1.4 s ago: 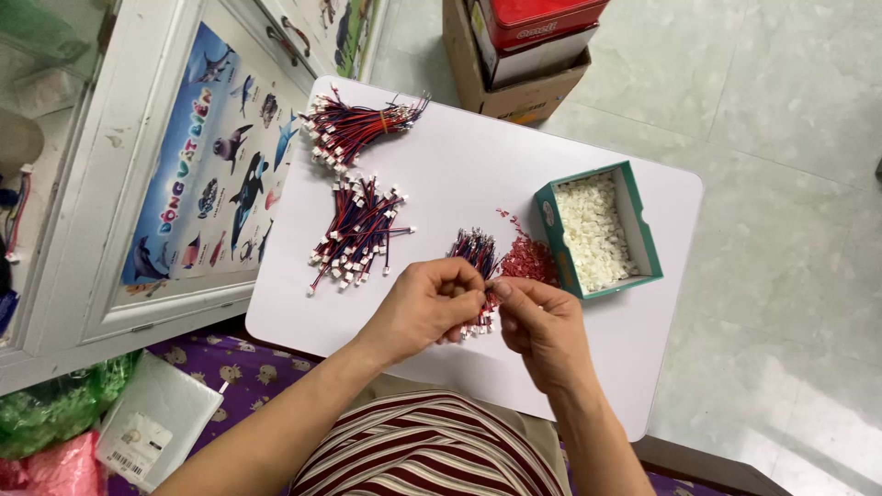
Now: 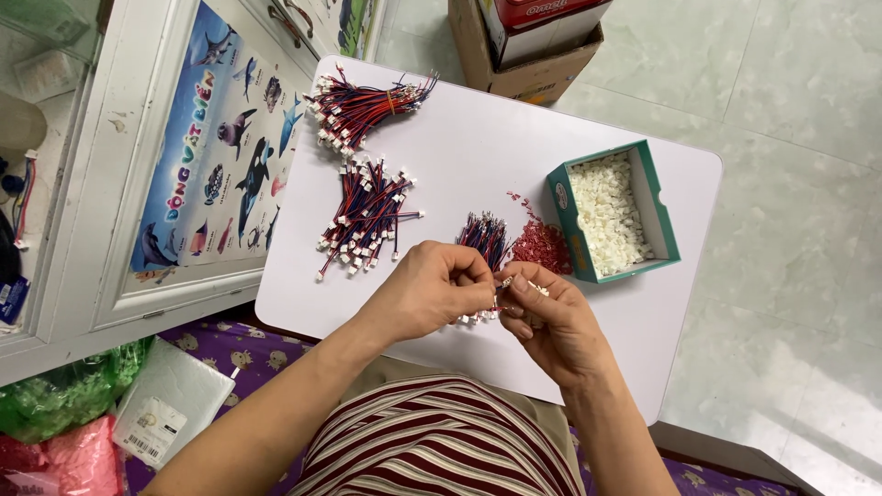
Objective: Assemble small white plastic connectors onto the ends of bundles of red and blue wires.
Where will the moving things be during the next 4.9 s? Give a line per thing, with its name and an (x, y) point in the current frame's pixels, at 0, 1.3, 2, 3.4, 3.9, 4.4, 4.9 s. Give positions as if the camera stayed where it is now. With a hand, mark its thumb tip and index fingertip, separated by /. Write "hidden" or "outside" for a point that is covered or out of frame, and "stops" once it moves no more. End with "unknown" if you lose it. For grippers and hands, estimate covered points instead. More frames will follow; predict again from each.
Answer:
bunch of red and blue wires with white connectors: (493, 285) (492, 284) (493, 283) (487, 274) (456, 294) (462, 290) (467, 251)
handful of small white connectors: (539, 289) (544, 297) (553, 297) (537, 293) (529, 307) (521, 319) (533, 313)
left hand: (488, 294)/(483, 300) (488, 286)/(482, 293) (489, 273)/(484, 276) (482, 269)/(474, 275) (465, 304)/(459, 291) (479, 305)/(478, 300) (491, 255)/(494, 259)
right hand: (518, 277)/(507, 274) (508, 288)/(502, 270) (522, 285)/(515, 266) (507, 275)/(496, 262) (482, 299)/(473, 317) (484, 313)/(479, 322) (475, 325)/(469, 327)

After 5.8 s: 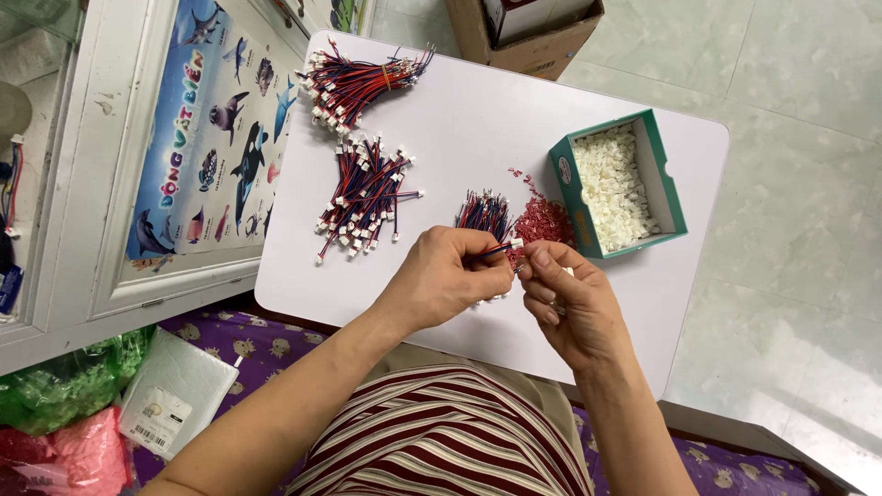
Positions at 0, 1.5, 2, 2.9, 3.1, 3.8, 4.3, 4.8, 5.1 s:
bunch of red and blue wires with white connectors: (493, 251) (484, 245) (487, 242) (474, 242) (473, 238) (486, 242) (465, 254) (458, 257) (464, 248)
red and blue wire with white connector: (507, 265) (501, 266) (502, 263) (456, 294) (458, 293) (462, 294) hidden hidden hidden
left hand: (505, 273)/(497, 282) (495, 267)/(483, 278) (496, 268)/(483, 274) (494, 257)/(498, 263) (497, 258)/(486, 272) (503, 260)/(488, 272) (476, 276)/(463, 255) (483, 283)/(475, 280) (489, 270)/(488, 270)
right hand: (545, 251)/(533, 251) (531, 265)/(523, 249) (524, 266)/(518, 249) (519, 267)/(517, 251) (524, 266)/(520, 250) (523, 272)/(519, 256) (547, 249)/(532, 246) (500, 275)/(490, 284) (501, 278)/(496, 294)

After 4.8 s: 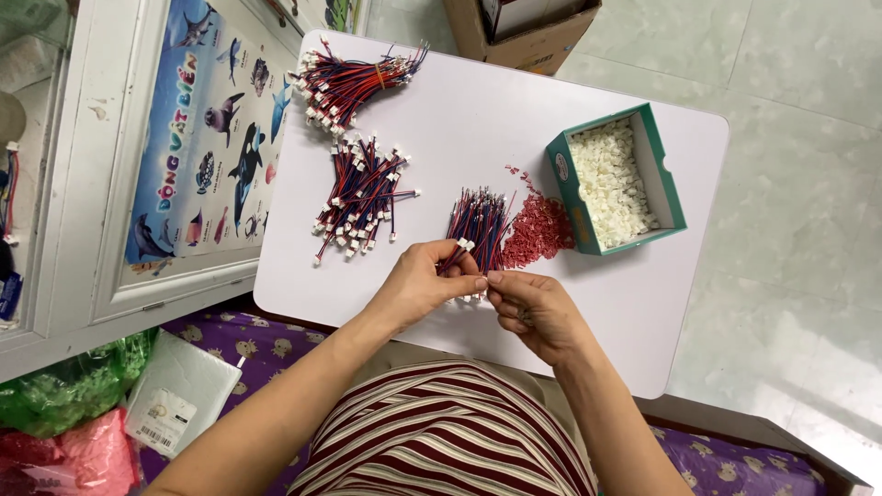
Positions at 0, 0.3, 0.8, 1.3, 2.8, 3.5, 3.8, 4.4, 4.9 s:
bunch of red and blue wires with white connectors: (455, 256) (461, 247) (467, 232) (486, 244) (486, 240) (490, 243) (488, 240) (486, 241) (451, 224)
handful of small white connectors: hidden hidden (567, 297) (566, 301) (573, 278) (564, 279) (559, 281) (547, 283) (563, 278)
red and blue wire with white connector: (489, 262) (493, 257) (473, 274) (503, 274) (471, 299) (477, 294) (474, 298) (495, 271) (467, 277)
left hand: (480, 282)/(472, 280) (486, 269)/(485, 270) (500, 247)/(499, 254) (509, 272)/(504, 282) (502, 264)/(497, 281) (505, 266)/(501, 280) (504, 264)/(503, 277) (500, 269)/(485, 276) (483, 241)/(489, 242)
right hand: (498, 275)/(488, 283) (498, 278)/(493, 293) (548, 265)/(531, 241) (553, 263)/(540, 245) (540, 275)/(534, 255) (534, 270)/(528, 251) (523, 273)/(520, 253) (515, 270)/(511, 251) (527, 271)/(524, 251)

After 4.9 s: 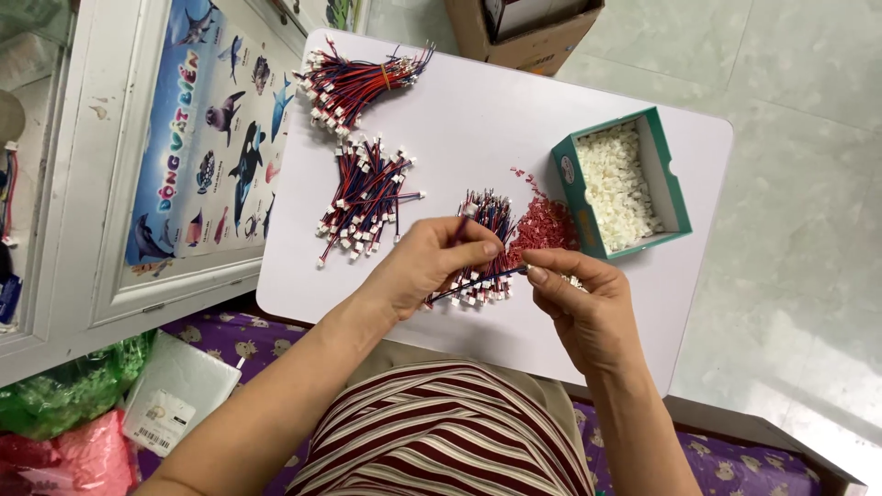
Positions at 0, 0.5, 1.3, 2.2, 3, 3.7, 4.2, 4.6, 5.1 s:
bunch of red and blue wires with white connectors: (460, 229) (477, 240) (484, 262) (471, 254) (487, 245) (494, 243) (493, 248) (491, 245) (493, 269)
handful of small white connectors: (572, 282) (572, 280) (572, 299) hidden (568, 282) (569, 283) (569, 289) (573, 292) (567, 303)
red and blue wire with white connector: (475, 281) (506, 274) hidden hidden hidden hidden hidden hidden hidden
red and blue wire with white connector: hidden hidden hidden (509, 270) (513, 297) (503, 305) (499, 310) (480, 313) (526, 274)
left hand: (492, 246)/(498, 246) (505, 262)/(493, 272) (492, 268)/(482, 263) (500, 269)/(496, 274) (524, 264)/(521, 272) (520, 271)/(514, 284) (518, 278)/(509, 290) (518, 275)/(508, 288) (517, 272)/(515, 260)
right hand: (536, 275)/(533, 255) (538, 271)/(533, 252) (562, 250)/(542, 252) (512, 291)/(504, 298) (570, 242)/(545, 240) (556, 269)/(549, 252) (550, 277)/(544, 256) (537, 282)/(534, 262) (547, 276)/(541, 260)

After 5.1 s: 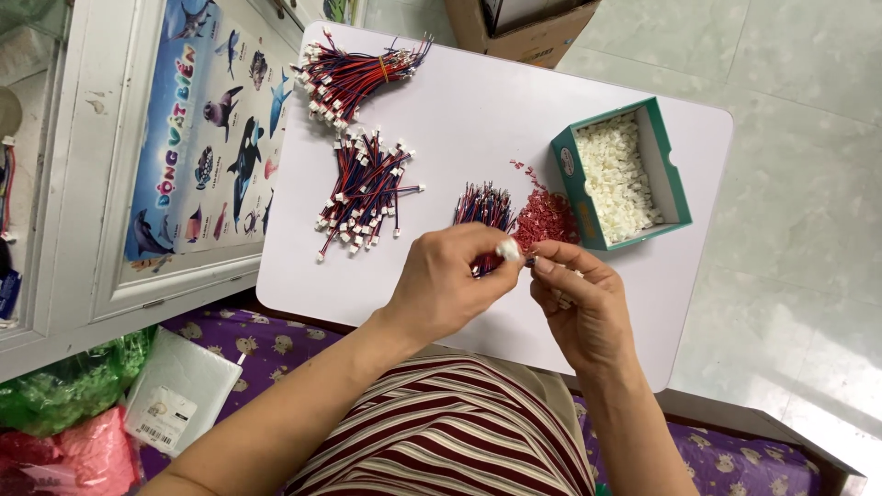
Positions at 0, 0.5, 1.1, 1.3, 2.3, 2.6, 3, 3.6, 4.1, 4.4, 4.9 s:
bunch of red and blue wires with white connectors: (491, 258) (492, 247) (502, 257) (472, 227) (482, 263) (480, 254) (467, 255) (469, 245) (462, 223) (485, 232) (508, 249)
handful of small white connectors: (565, 292) (567, 285) (566, 294) (565, 297) (541, 291) (549, 306) (570, 317) (548, 311) (535, 314) (563, 299) (591, 292)
red and blue wire with white connector: hidden hidden hidden hidden (510, 272) (517, 282) (545, 262) (518, 264) (499, 267) (513, 268) (547, 274)
left hand: (515, 260)/(512, 248) (509, 279)/(493, 270) (512, 274)/(501, 263) (496, 238)/(475, 228) (507, 282)/(499, 285) (507, 264)/(493, 273) (500, 253)/(512, 259) (507, 256)/(505, 254) (495, 223)/(498, 225) (524, 244)/(527, 251) (540, 270)/(531, 275)
right hand: (545, 266)/(539, 250) (538, 275)/(532, 256) (532, 272)/(528, 256) (559, 249)/(533, 243) (514, 292)/(511, 298) (526, 315)/(524, 316) (547, 327)/(541, 326) (515, 310)/(515, 308) (501, 319)/(500, 317) (570, 272)/(533, 264) (583, 257)/(565, 246)

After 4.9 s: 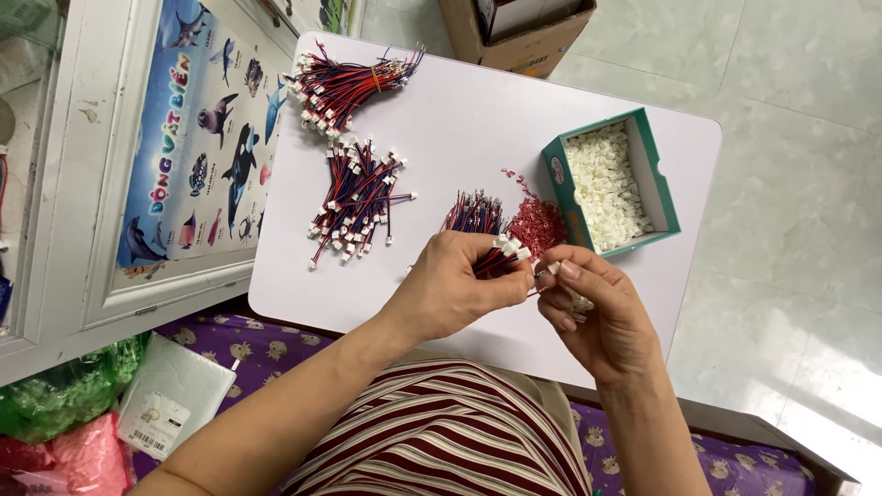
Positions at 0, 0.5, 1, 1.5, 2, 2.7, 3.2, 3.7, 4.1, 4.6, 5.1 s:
bunch of red and blue wires with white connectors: (495, 259) (499, 264) (500, 260) (490, 247) (495, 260) (482, 255) (471, 260) (473, 252) (460, 238) (455, 251) (411, 254)
handful of small white connectors: (577, 302) (565, 313) (557, 315) (546, 315) (537, 313) (530, 319) (537, 312) (534, 313) (540, 297) hidden hidden
red and blue wire with white connector: (533, 284) (534, 283) (531, 281) (473, 314) (529, 292) (467, 320) (513, 284) (513, 282) hidden hidden hidden
left hand: (526, 280)/(518, 284) (525, 278)/(503, 285) (523, 283)/(498, 288) (520, 273)/(509, 289) (519, 288)/(490, 288) (518, 284)/(509, 293) (501, 273)/(479, 272) (499, 279)/(483, 280) (482, 246)/(486, 244) (479, 265)/(470, 271) (418, 264)/(407, 261)
right hand: (569, 266)/(552, 255) (560, 260)/(538, 263) (555, 264)/(537, 271) (558, 264)/(545, 262) (548, 268)/(537, 266) (543, 273)/(530, 273) (549, 268)/(537, 264) (544, 269)/(534, 268) (554, 251)/(526, 252) (501, 265)/(485, 259) (505, 270)/(491, 261)

